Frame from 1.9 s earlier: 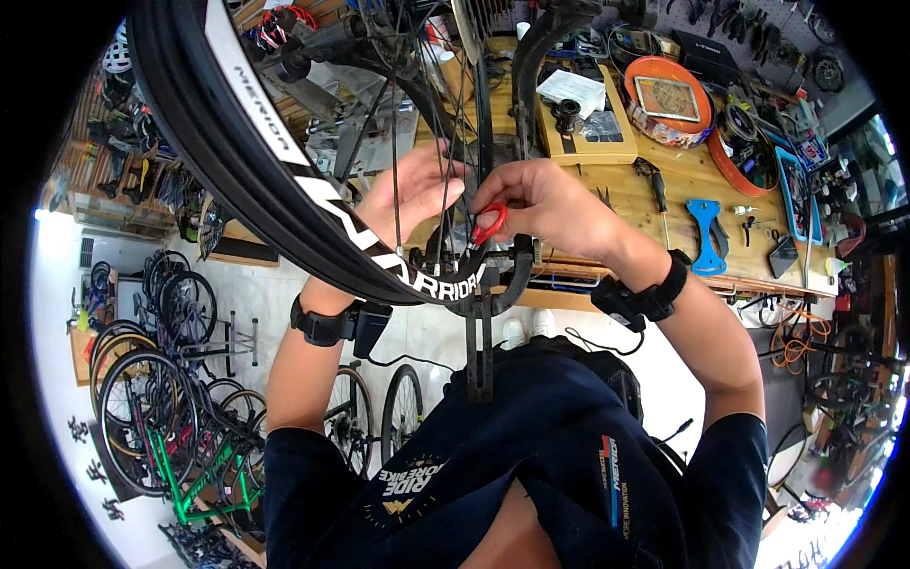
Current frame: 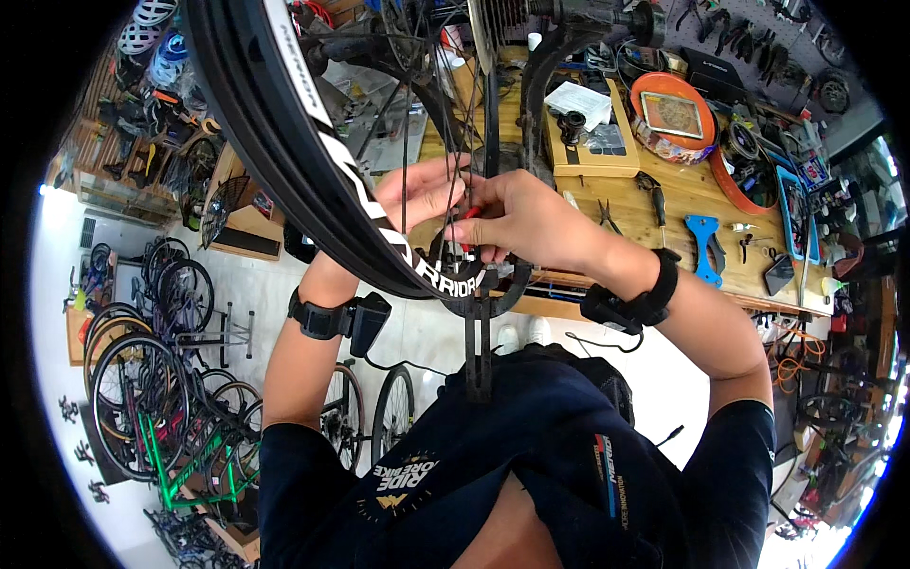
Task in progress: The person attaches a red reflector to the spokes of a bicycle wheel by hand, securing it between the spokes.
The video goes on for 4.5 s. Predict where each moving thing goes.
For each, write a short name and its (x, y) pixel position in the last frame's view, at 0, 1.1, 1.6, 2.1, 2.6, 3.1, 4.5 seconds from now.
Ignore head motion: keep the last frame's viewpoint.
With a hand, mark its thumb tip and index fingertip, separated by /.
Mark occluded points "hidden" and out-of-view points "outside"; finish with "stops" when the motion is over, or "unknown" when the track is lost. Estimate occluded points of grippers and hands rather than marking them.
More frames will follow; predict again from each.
red spoke wrench: (466, 228) (448, 223) (462, 230) (553, 164) (566, 192) (570, 200) (547, 208)
black bicycle wheel: (348, 149) (364, 155) (366, 164) (359, 151) (357, 153) (356, 164) (348, 155)
left hand: (452, 183)/(466, 162) (300, 40)/(465, 69) (361, 92)/(465, 101) (462, 218)/(466, 169) (425, 134)/(482, 150) (262, 94)/(398, 21) (327, 185)/(430, 140)
right hand: (453, 232)/(463, 235) (413, 215)/(442, 236) (458, 232)/(491, 228) (551, 153)/(559, 177) (564, 181)/(568, 200) (569, 189)/(573, 209) (547, 209)/(546, 215)

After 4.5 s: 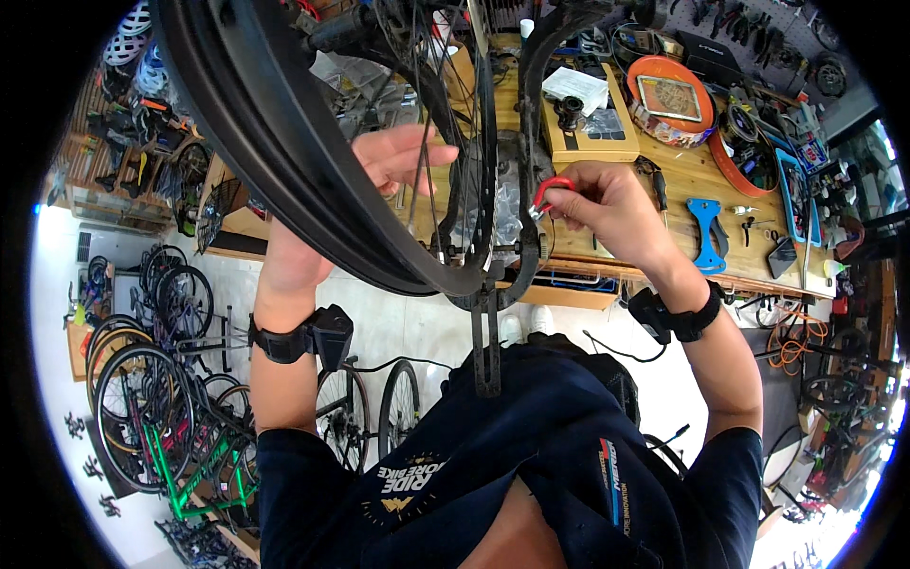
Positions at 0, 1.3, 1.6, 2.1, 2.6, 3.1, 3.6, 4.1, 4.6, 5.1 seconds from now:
red spoke wrench: (550, 195) (479, 213) (474, 219) (471, 215) (487, 173) (461, 218) (488, 172) (544, 138) (566, 165) (568, 166)
black bicycle wheel: (338, 147) (359, 137) (358, 135) (351, 136) (358, 138) (347, 148) stops
left hand: (316, 180)/(425, 127) (465, 165)/(475, 145) (458, 163)/(478, 146) (454, 164)/(473, 147) (424, 160)/(427, 144) (167, 293)/(252, 114) (375, 288)/(417, 194) (456, 305)/(478, 240) (383, 167)/(448, 166) (201, 71)/(360, 7)
right hand: (550, 195)/(549, 202) (484, 206)/(454, 211) (491, 212)/(453, 215) (461, 227)/(461, 224) (474, 194)/(480, 188) (439, 226)/(462, 231) (476, 190)/(492, 181) (528, 143)/(540, 142) (553, 167)/(561, 167) (555, 170)/(560, 170)

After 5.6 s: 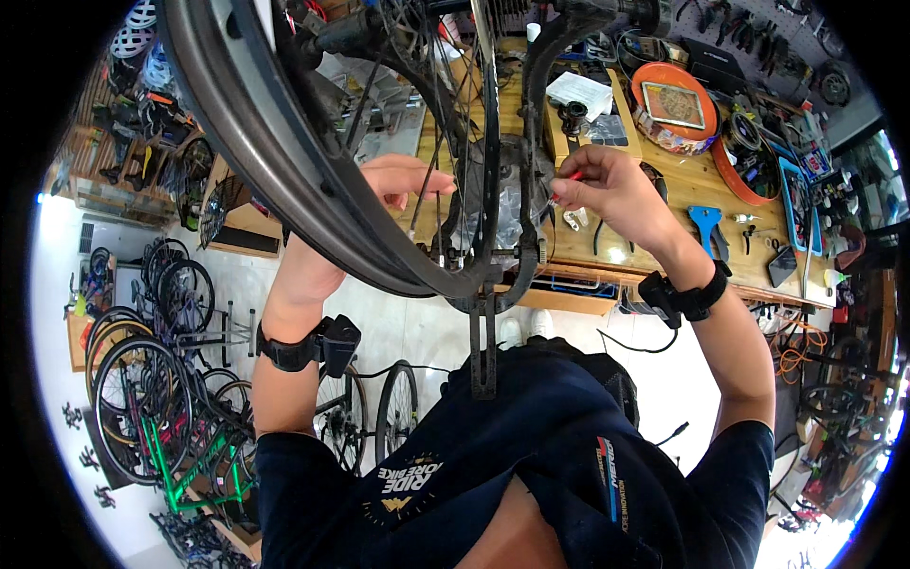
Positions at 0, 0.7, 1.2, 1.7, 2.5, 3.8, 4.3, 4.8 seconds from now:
red spoke wrench: (566, 184) (493, 209) (483, 216) (485, 210) (474, 219) (471, 223) (494, 172) (512, 156)
black bicycle wheel: (338, 148) (341, 139) (344, 148) (360, 151) (343, 144) (342, 151) (371, 142) (370, 147)
left hand: (365, 200)/(441, 180) (383, 200)/(436, 180) (330, 180)/(431, 161) (345, 192)/(430, 159) (408, 205)/(417, 143) (404, 207)/(413, 142) (463, 234)/(462, 196) (442, 198)/(438, 167)
right hand: (557, 187)/(559, 181) (494, 208)/(479, 194) (492, 216)/(466, 202) (495, 205)/(465, 192) (490, 219)/(449, 217) (451, 226)/(477, 234) (477, 189)/(491, 188) (511, 134)/(517, 139)

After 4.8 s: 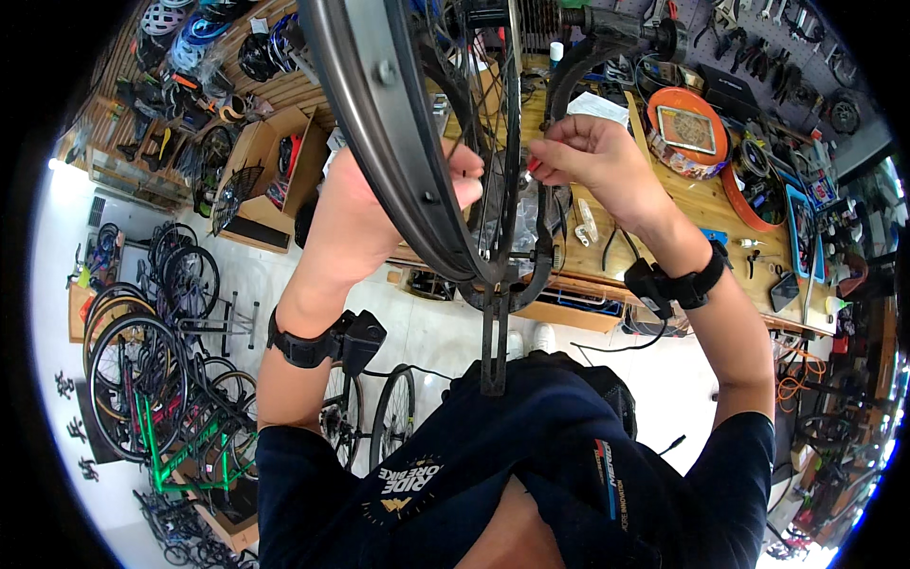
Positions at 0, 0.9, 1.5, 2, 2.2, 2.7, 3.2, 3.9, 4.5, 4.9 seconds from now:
red spoke wrench: (535, 165) (564, 202) (566, 203) (525, 217) (511, 218) (500, 218) (491, 226) (477, 214) (519, 174) (566, 179)
black bicycle wheel: (408, 142) (387, 138) (370, 141) (375, 138) (375, 142) (385, 135) (389, 137) (390, 137) (387, 140) (383, 141)
left hand: (472, 196)/(469, 167) (449, 179)/(455, 164) (489, 218)/(490, 201) (487, 219)/(488, 202) (484, 218)/(486, 201) (484, 214)/(487, 198) (468, 206)/(476, 187) (450, 168)/(458, 151) (459, 190)/(462, 165) (477, 211)/(478, 190)
right hand: (536, 144)/(540, 150) (566, 182)/(568, 188) (568, 188)/(571, 190) (522, 221)/(517, 201) (510, 222)/(503, 202) (509, 219)/(482, 213) (512, 214)/(466, 212) (459, 199)/(471, 220) (524, 143)/(515, 165) (578, 149)/(567, 165)

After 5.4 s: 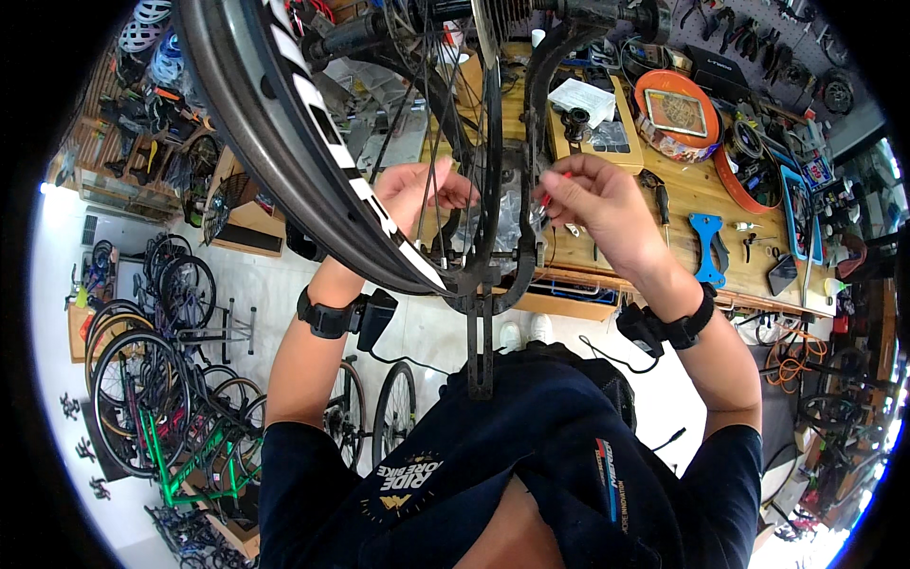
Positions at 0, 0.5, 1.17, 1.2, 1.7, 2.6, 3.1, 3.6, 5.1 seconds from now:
red spoke wrench: (550, 193) (485, 219) (524, 195) (527, 195) (527, 198) (488, 213) (484, 205) (450, 218) (549, 172)
black bicycle wheel: (344, 148) (346, 145) (350, 148) (351, 148) (352, 148) (361, 146) (371, 137) (362, 148) (350, 148)
left hand: (453, 168)/(469, 193) (478, 202)/(479, 196) (449, 190)/(458, 197) (441, 183)/(455, 194) (459, 209)/(465, 197) (465, 205)/(469, 195) (459, 204)/(469, 197) (413, 186)/(422, 152) (414, 143)/(459, 146)
right hand: (549, 177)/(544, 177) (479, 214)/(475, 208) (520, 180)/(512, 183) (523, 179)/(515, 182) (523, 189)/(516, 186) (470, 223)/(477, 221) (461, 223)/(479, 215) (416, 209)/(441, 229) (549, 173)/(565, 178)

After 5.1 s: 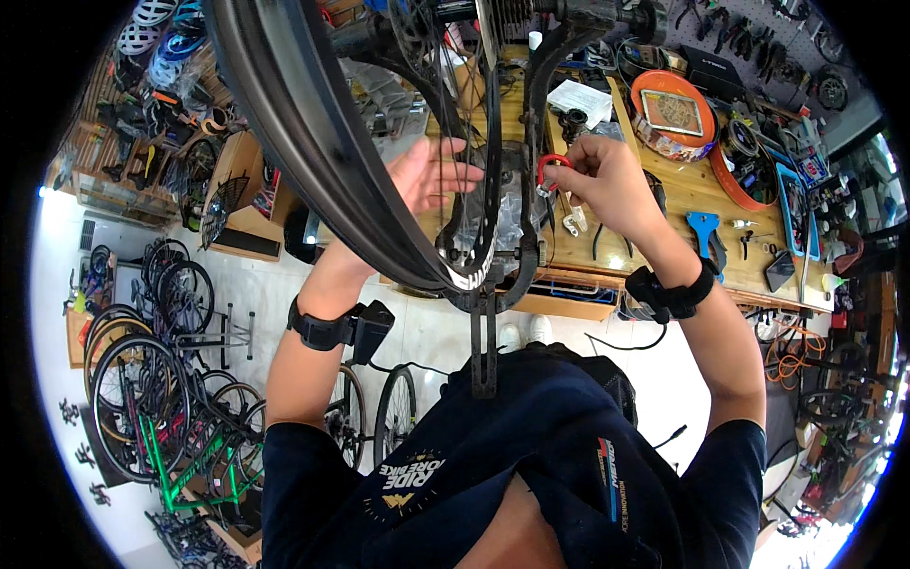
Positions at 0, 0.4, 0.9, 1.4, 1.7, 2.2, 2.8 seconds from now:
red spoke wrench: (552, 171) (558, 177) (569, 186) (571, 189) (608, 202) (653, 233) (651, 264)
black bicycle wheel: (355, 147) (358, 144) (357, 145) (363, 146) (364, 142) (369, 123) (387, 123)
left hand: (420, 142)/(463, 146) (394, 127)/(460, 139) (475, 188)/(450, 146) (377, 135)/(404, 117) (283, 171)/(394, 83) (148, 193)/(379, 52) (344, 184)/(386, 173)
right hand: (551, 172)/(567, 177) (557, 176)/(568, 181) (569, 186)/(579, 192) (569, 190)/(580, 195) (605, 200)/(612, 207) (653, 231)/(656, 240) (648, 264)/(651, 273)

